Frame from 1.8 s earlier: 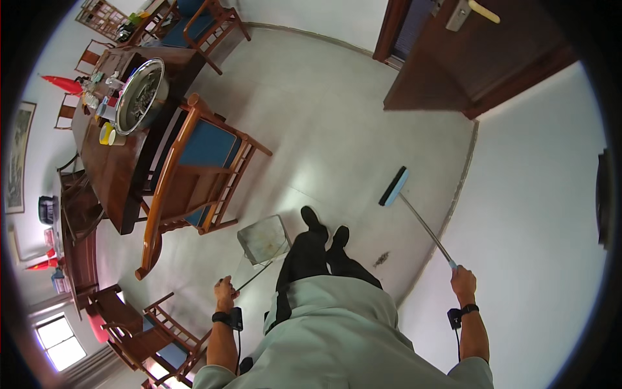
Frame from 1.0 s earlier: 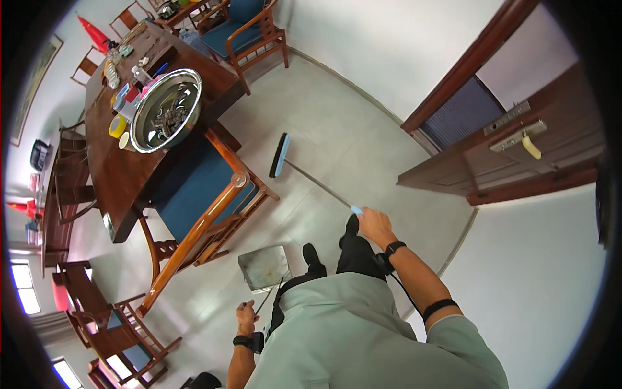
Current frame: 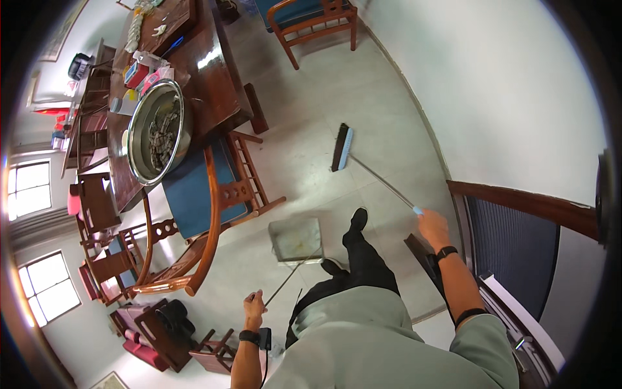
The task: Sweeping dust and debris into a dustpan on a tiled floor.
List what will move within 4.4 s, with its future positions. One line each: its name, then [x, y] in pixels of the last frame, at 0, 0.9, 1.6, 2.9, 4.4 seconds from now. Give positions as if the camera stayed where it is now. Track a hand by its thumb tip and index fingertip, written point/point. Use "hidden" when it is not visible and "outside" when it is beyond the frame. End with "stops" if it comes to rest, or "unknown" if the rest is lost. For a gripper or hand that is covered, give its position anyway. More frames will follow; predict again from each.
blue broom with black bristles: [343, 148] [262, 168] [358, 119] [338, 61] [392, 57]
long-handled metal dustpan: [295, 240] [293, 239] [322, 193] [292, 117] [337, 63]
left hand: [260, 291]/[261, 300] [294, 290]/[299, 299] [298, 248]/[298, 258] [274, 149]/[272, 152] [294, 72]/[288, 72]
right hand: [421, 216]/[424, 216] [339, 158]/[339, 156] [451, 172]/[455, 174] [413, 118]/[418, 122] [421, 133]/[424, 142]

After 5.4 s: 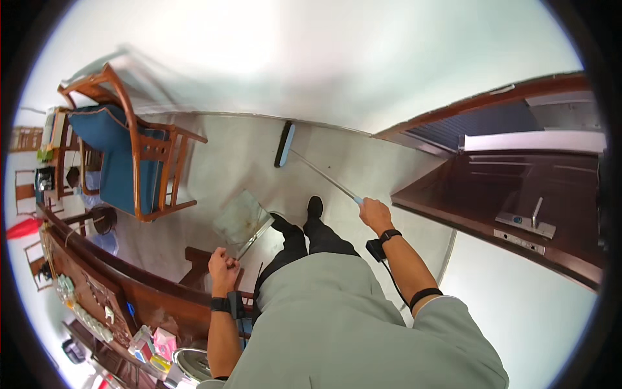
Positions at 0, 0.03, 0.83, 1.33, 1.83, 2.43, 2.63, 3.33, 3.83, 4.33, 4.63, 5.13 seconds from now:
blue broom with black bristles: [286, 144] [291, 144] [376, 156] [383, 152] [371, 215] [392, 189] [407, 165] [386, 195] [394, 272] [422, 253] [433, 236] [428, 231]
long-handled metal dustpan: [241, 221] [243, 220] [279, 165] [277, 156] [277, 162] [320, 178] [324, 178] [332, 164] [349, 191] [352, 218] [348, 216] [344, 192]
dark wooden door: [510, 199] [510, 199] [510, 199] [510, 199] [510, 199] [510, 199] [510, 199] [510, 199] [510, 199] [510, 199] [510, 199] [487, 212]
left hand: [224, 249]/[221, 254] [224, 247]/[221, 253] [226, 191]/[223, 196] [230, 168]/[224, 172] [244, 173]/[240, 176] [271, 182]/[266, 185] [282, 181]/[276, 182] [300, 171]/[294, 172] [314, 180]/[307, 181] [323, 197]/[317, 198] [326, 195]/[320, 196] [315, 183]/[311, 184]
right hand: [363, 206]/[368, 210] [366, 209]/[371, 213] [395, 264]/[394, 269] [372, 235]/[373, 241] [372, 308]/[372, 312] [383, 305]/[383, 307] [394, 267]/[393, 271] [372, 287]/[370, 292] [388, 340]/[389, 342] [400, 332]/[399, 334] [415, 306]/[414, 310] [418, 301]/[418, 304]

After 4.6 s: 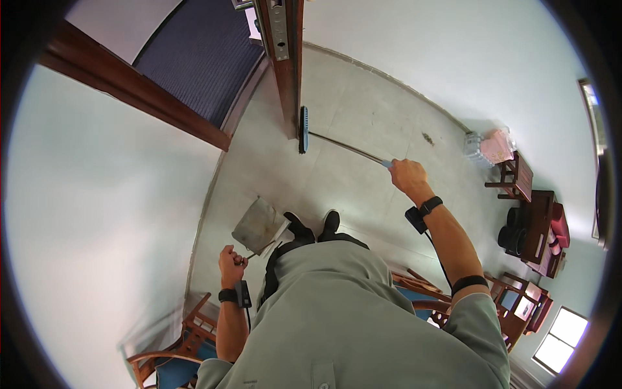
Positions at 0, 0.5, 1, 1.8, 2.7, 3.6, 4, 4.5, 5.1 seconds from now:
blue broom with black bristles: [304, 130] [295, 138] [281, 132] [284, 116] [361, 97] [330, 65] [298, 46] [296, 26] [305, 22]
long-handled metal dustpan: [259, 226] [240, 221] [242, 222] [260, 200] [282, 145] [260, 111] [261, 103] [264, 87] [272, 76]
dark wooden door: [285, 58] [271, 56] [245, 56] [202, 24] [171, 44] stops
left hand: [231, 246]/[229, 253] [223, 249]/[223, 253] [223, 245]/[223, 246] [234, 238]/[232, 244] [253, 184]/[250, 189] [243, 140]/[241, 143] [234, 135]/[235, 138] [238, 114]/[237, 118] [245, 102]/[244, 105]
right hand: [392, 171]/[399, 171] [383, 167]/[390, 165] [369, 173]/[377, 171] [369, 154]/[372, 155] [446, 152]/[450, 154] [401, 96]/[406, 100] [383, 59]/[385, 60] [362, 37]/[365, 40] [378, 43]/[381, 46]

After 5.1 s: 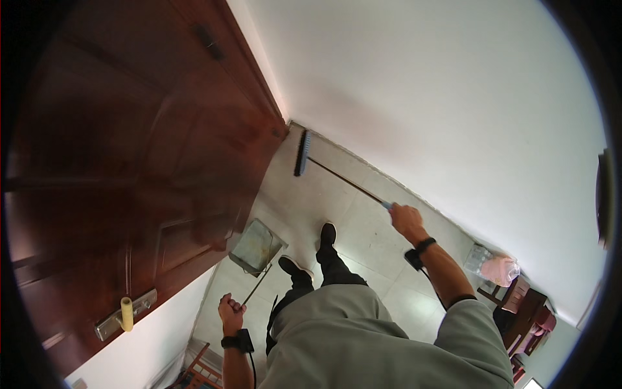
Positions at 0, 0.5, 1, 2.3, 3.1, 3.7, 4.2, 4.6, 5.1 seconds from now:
blue broom with black bristles: [303, 154] [327, 162] [383, 209] [396, 219] [383, 243] [349, 224] [320, 219] [374, 272] [367, 300]
long-handled metal dustpan: [257, 248] [271, 249] [274, 253] [273, 256] [270, 266] [263, 280] [261, 288] [263, 281] [282, 285]
left hand: [228, 294]/[227, 302] [235, 295]/[233, 301] [242, 291]/[239, 296] [233, 293]/[230, 301] [235, 290]/[231, 294] [235, 299]/[230, 303] [222, 310]/[218, 314] [231, 295]/[226, 300] [237, 297]/[232, 301]
right hand: [391, 210]/[395, 211] [390, 235]/[393, 238] [415, 299]/[417, 302] [409, 301]/[409, 306] [395, 325]/[396, 328] [372, 320]/[374, 321] [355, 293]/[357, 294] [392, 341]/[394, 342] [394, 367]/[396, 361]

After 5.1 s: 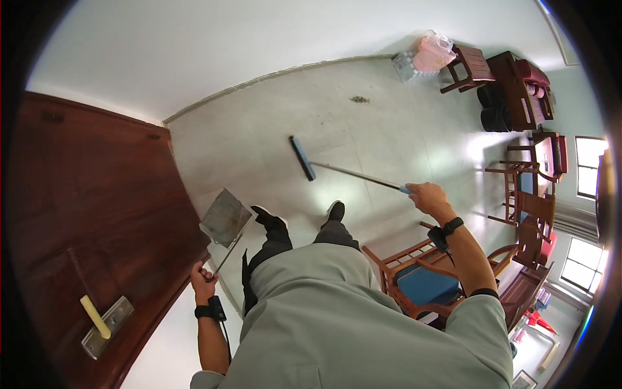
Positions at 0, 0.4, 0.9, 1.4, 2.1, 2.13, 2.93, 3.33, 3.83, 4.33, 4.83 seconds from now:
blue broom with black bristles: [303, 159] [332, 182] [356, 124] [318, 112] [352, 82] [348, 80] [261, 76] [323, 61] [372, 69] [377, 50] [388, 58]
long-handled metal dustpan: [225, 219] [245, 225] [266, 233] [249, 206] [241, 164] [241, 162] [227, 142] [233, 134] [268, 99] [291, 83] [279, 94]
left hand: [200, 262]/[200, 270] [213, 274]/[214, 282] [231, 267]/[232, 275] [224, 248]/[225, 257] [205, 211]/[206, 219] [205, 208]/[206, 217] [192, 183]/[190, 190] [194, 153]/[191, 160] [216, 116]/[212, 122] [230, 95]/[225, 99] [229, 98]/[225, 102]
right hand: [412, 195]/[409, 188] [418, 168]/[413, 167] [435, 129]/[432, 129] [416, 124]/[412, 120] [441, 110]/[439, 108] [442, 111]/[439, 108] [341, 93]/[341, 95] [385, 109]/[386, 111] [424, 140]/[425, 142] [397, 113]/[397, 111] [417, 136]/[416, 136]

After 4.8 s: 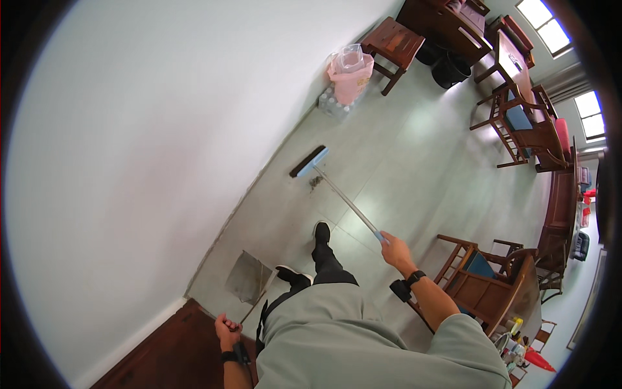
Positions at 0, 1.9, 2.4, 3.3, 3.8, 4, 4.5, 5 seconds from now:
blue broom with black bristles: [310, 162] [379, 143] [331, 194] [392, 292] [359, 241] [358, 230] [446, 233] [404, 211]
long-handled metal dustpan: [250, 277] [257, 249] [251, 257] [255, 252] [257, 252] [255, 254] [256, 249] [260, 244]
left hand: [223, 314]/[223, 321] [215, 292]/[215, 300] [215, 280]/[213, 287] [211, 263]/[207, 268] [216, 266]/[212, 272] [217, 265]/[213, 271] [206, 275]/[203, 282] [220, 284]/[219, 290]
right hand: [384, 241]/[384, 233] [381, 206]/[381, 205] [342, 267]/[345, 263] [366, 324]/[363, 324] [349, 310]/[349, 302] [355, 312]/[356, 304] [429, 277]/[427, 275] [396, 261]/[392, 261]

